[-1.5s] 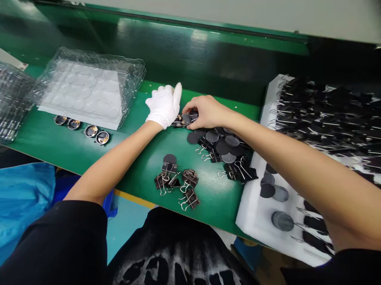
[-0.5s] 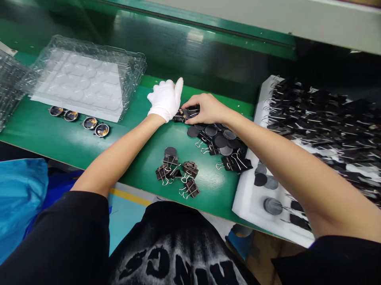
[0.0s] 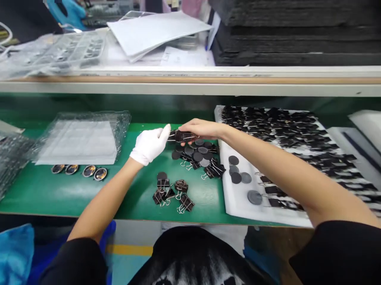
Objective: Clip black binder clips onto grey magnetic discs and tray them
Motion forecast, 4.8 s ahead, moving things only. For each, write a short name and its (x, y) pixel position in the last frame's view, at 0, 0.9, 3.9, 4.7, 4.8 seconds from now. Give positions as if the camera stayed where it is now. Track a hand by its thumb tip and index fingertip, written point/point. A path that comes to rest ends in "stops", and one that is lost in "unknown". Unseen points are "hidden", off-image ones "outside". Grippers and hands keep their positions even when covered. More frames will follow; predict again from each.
watch case with disc and binder clips: (182, 137) (312, 200) hidden hidden hidden
round watch case: (100, 174) hidden (152, 184) (202, 174) (205, 176)
left hand: (168, 130)/(165, 140) (171, 138)/(175, 146) (150, 194)/(150, 172) (206, 181)/(204, 169) (207, 182)/(206, 171)
right hand: (175, 129)/(177, 139) (316, 209)/(312, 201) unknown

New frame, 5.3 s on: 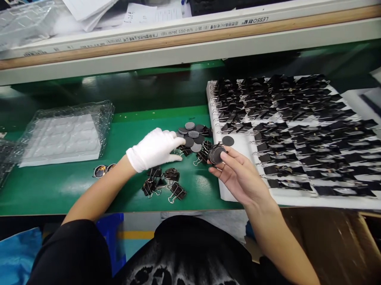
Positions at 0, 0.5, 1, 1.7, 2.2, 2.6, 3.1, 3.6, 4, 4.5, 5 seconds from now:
round watch case: (217, 155) (201, 163) (207, 165) (212, 147) (232, 152) (214, 158) (209, 170) (223, 167) (226, 177) (222, 184) (235, 115)
grey disc: (218, 154) (201, 164) (207, 165) (212, 146) (234, 147) (215, 157) (209, 168) (224, 166) (226, 176) (231, 141) (236, 113)
black binder clip: hidden (197, 152) (199, 156) (200, 150) (226, 159) (212, 169) hidden hidden hidden hidden hidden
black binder clip: hidden hidden hidden hidden (179, 144) (178, 142) (198, 161) (208, 171) (213, 180) (212, 185) (225, 114)
left hand: (181, 154)/(178, 145) (184, 141)/(178, 149) (195, 165)/(170, 165) (194, 156)/(174, 164) (182, 138)/(172, 149) (180, 140)/(169, 143) (191, 168)/(166, 168) (196, 176)/(175, 180) (205, 187)/(181, 189) (207, 175)/(197, 197) (231, 120)/(215, 124)
right hand: (219, 152)/(218, 149) (206, 164)/(203, 156) (202, 171)/(202, 163) (214, 145)/(211, 144) (238, 141)/(229, 144) (212, 154)/(209, 152) (202, 172)/(203, 162) (220, 174)/(217, 164) (228, 186)/(221, 171) (225, 196)/(222, 194) (243, 147)/(232, 142)

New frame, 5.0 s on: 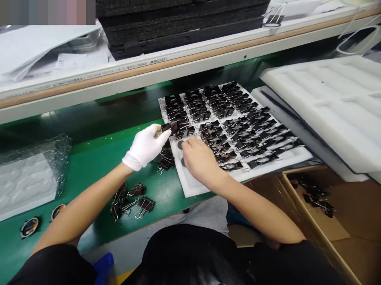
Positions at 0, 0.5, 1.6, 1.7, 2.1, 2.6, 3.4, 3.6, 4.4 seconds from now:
round watch case: (174, 127) (185, 136) hidden hidden hidden hidden hidden hidden hidden
round watch case: (73, 206) (73, 206) (73, 206) (73, 206) (75, 211) (111, 192) (162, 163) (158, 161) (153, 170)
grey disc: hidden hidden (182, 160) (180, 162) (151, 185) (123, 187) (161, 162) (157, 160) (151, 170)
black binder clip: (141, 192) (141, 192) (141, 192) (141, 192) (141, 192) (141, 192) (142, 192) (141, 178) (154, 170)
left hand: (170, 132)/(163, 137) (182, 142)/(176, 137) (50, 173)/(56, 164) (36, 197)/(40, 190) (89, 211)/(81, 201) (117, 198)/(111, 185) (141, 196)/(130, 190) (138, 177)/(127, 183) (148, 182)/(125, 185)
right hand: (188, 150)/(182, 148) (189, 161)/(184, 155) (185, 162)/(182, 155) (183, 166)/(181, 158) (155, 187)/(149, 183) (145, 189)/(122, 195) (156, 161)/(162, 158) (153, 162)/(156, 158) (150, 174)/(147, 167)

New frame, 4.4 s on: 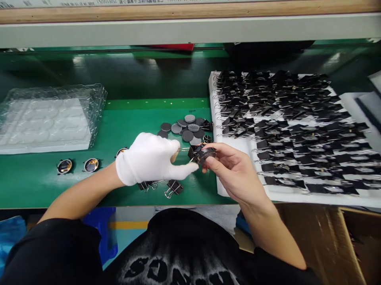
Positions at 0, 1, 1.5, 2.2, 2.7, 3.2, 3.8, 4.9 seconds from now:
round watch case: (206, 155) (209, 139) (229, 142) (189, 168) (200, 165) (205, 158) (160, 117) (153, 124)
grey disc: (207, 154) (210, 137) (231, 139) (189, 168) (201, 165) (206, 156) (160, 116) hidden
black binder clip: (195, 153) (198, 144) (225, 150) hidden hidden hidden hidden hidden
black binder clip: hidden hidden (152, 167) (183, 149) (191, 155) (203, 168) hidden hidden
black binder clip: hidden hidden hidden hidden hidden (154, 120) (146, 125) (151, 124)
left hand: (193, 165)/(165, 159) (193, 152)/(174, 158) (148, 177)/(138, 168) (171, 138)/(162, 146) (190, 165)/(165, 161) (159, 112)/(147, 130) (147, 91)/(142, 102) (137, 98)/(137, 103)
right hand: (205, 158)/(203, 149) (210, 137)/(204, 137) (231, 137)/(228, 137) (189, 168)/(187, 159) (198, 169)/(197, 159) (201, 152)/(195, 149) (161, 125)/(157, 116) (152, 131)/(150, 122)

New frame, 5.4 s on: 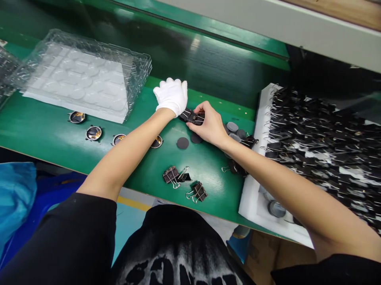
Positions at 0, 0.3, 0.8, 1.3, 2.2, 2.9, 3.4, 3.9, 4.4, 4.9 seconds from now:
round watch case: (196, 117) (194, 118) (223, 110) (307, 167) (288, 166) (283, 163) hidden hidden hidden hidden
round watch case: (157, 142) (157, 142) (157, 142) (157, 142) (157, 142) (157, 142) (157, 142) (157, 141) (233, 160) (254, 170)
grey disc: hidden hidden hidden hidden hidden hidden (267, 189) (265, 180) (260, 164) (252, 168)
black binder clip: (186, 116) (185, 115) (208, 106) hidden hidden hidden hidden hidden hidden hidden
left hand: (185, 82)/(180, 88) (184, 82)/(180, 87) (211, 86)/(211, 77) unknown
right hand: (191, 124)/(194, 114) (189, 123)/(193, 117) (230, 88)/(220, 106) (298, 177)/(287, 170) (310, 229)/(321, 227) (289, 215)/(291, 209) (271, 196)/(267, 185) unknown

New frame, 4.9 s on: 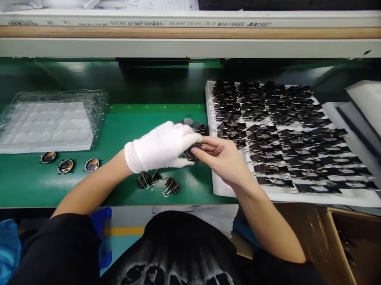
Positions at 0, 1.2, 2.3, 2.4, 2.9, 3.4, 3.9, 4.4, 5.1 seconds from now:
round watch case: (193, 151) (209, 155) (219, 155) (219, 154) (225, 152) (210, 162) (226, 148) (217, 133) (161, 117)
grey disc: (194, 150) (209, 155) (220, 153) (220, 152) (226, 152) (211, 163) (227, 148) (217, 134) (161, 117)
black binder clip: hidden (200, 148) (210, 156) (209, 155) (236, 141) (222, 154) (242, 144) (230, 125) (176, 115)
black binder clip: hidden hidden hidden hidden (193, 157) (205, 147) (204, 149) (150, 114) (148, 125)
left hand: (190, 156)/(192, 138) (201, 159)/(175, 155) (202, 163)/(180, 166) (202, 160)/(181, 164) (197, 149)/(182, 156) (197, 150)/(176, 156) (199, 160)/(176, 160) (153, 114)/(138, 126) (145, 93)/(139, 102)
right hand: (191, 151)/(192, 139) (208, 160)/(207, 150) (214, 158)/(211, 147) (215, 156)/(213, 145) (225, 152)/(233, 154) (208, 167)/(208, 151) (222, 150)/(225, 142) (216, 130)/(228, 128) (157, 113)/(162, 107)

